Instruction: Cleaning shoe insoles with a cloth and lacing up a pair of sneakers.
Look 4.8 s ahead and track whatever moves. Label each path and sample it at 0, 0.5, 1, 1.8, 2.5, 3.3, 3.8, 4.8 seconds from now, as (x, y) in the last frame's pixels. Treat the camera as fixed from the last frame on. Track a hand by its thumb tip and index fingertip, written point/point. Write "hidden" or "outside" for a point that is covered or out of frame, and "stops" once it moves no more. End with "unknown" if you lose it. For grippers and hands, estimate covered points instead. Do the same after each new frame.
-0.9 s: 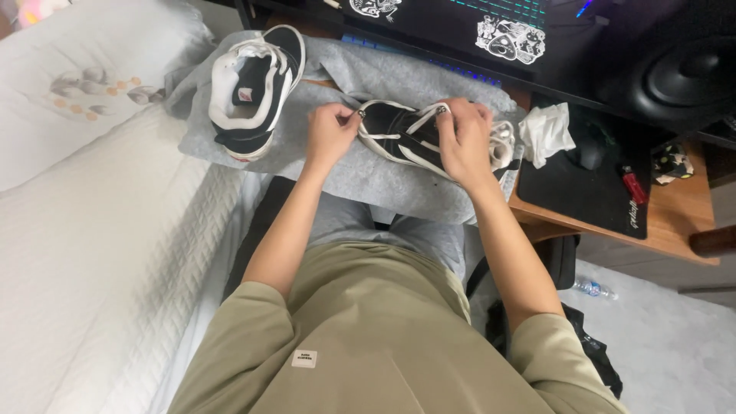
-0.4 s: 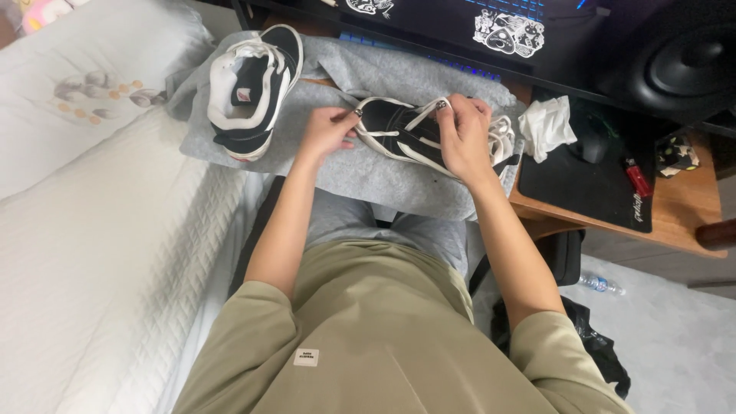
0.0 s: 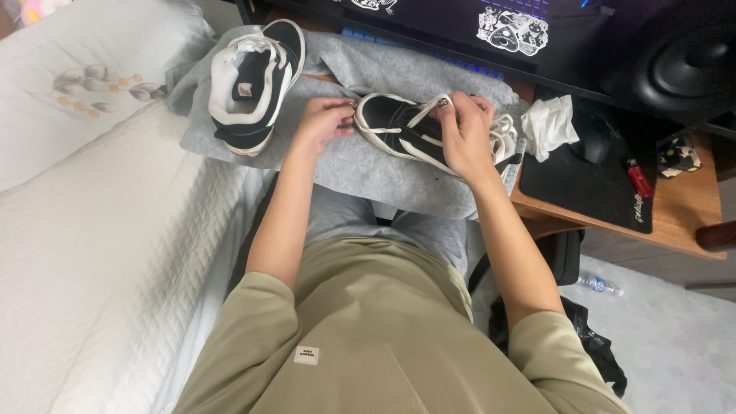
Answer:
white shoelace: (412, 118) (400, 97) (412, 113) (467, 105) (437, 143) (423, 146) (425, 141) (439, 128)
left hand: (355, 108)/(353, 103) (355, 89)/(347, 79) (388, 96)/(393, 72) (409, 158)/(414, 99) (401, 120)/(396, 121) (400, 130)/(403, 113) (415, 152)/(410, 98) (432, 102)/(427, 103)
right hand: (445, 103)/(432, 118) (446, 97)/(432, 116) (457, 98)/(430, 101) (524, 94)/(493, 107) (475, 94)/(472, 91) (419, 105)/(413, 105) (441, 116)/(447, 114) (438, 89)/(448, 109)

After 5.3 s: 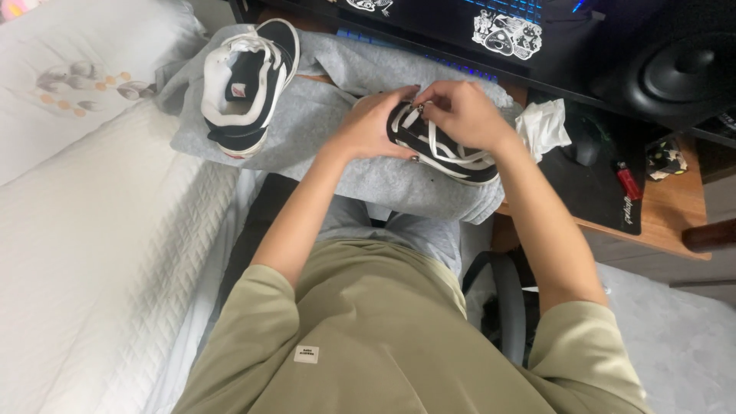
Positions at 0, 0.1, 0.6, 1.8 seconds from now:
white shoelace: (431, 133) (432, 132) (441, 131) (492, 67)
left hand: (415, 158)/(414, 91) (416, 156)/(412, 94) (418, 158)/(417, 99) (390, 141)/(390, 128)
right hand: (425, 111)/(418, 106) (430, 109)/(422, 102) (450, 125)/(442, 118) (565, 27)/(563, 27)

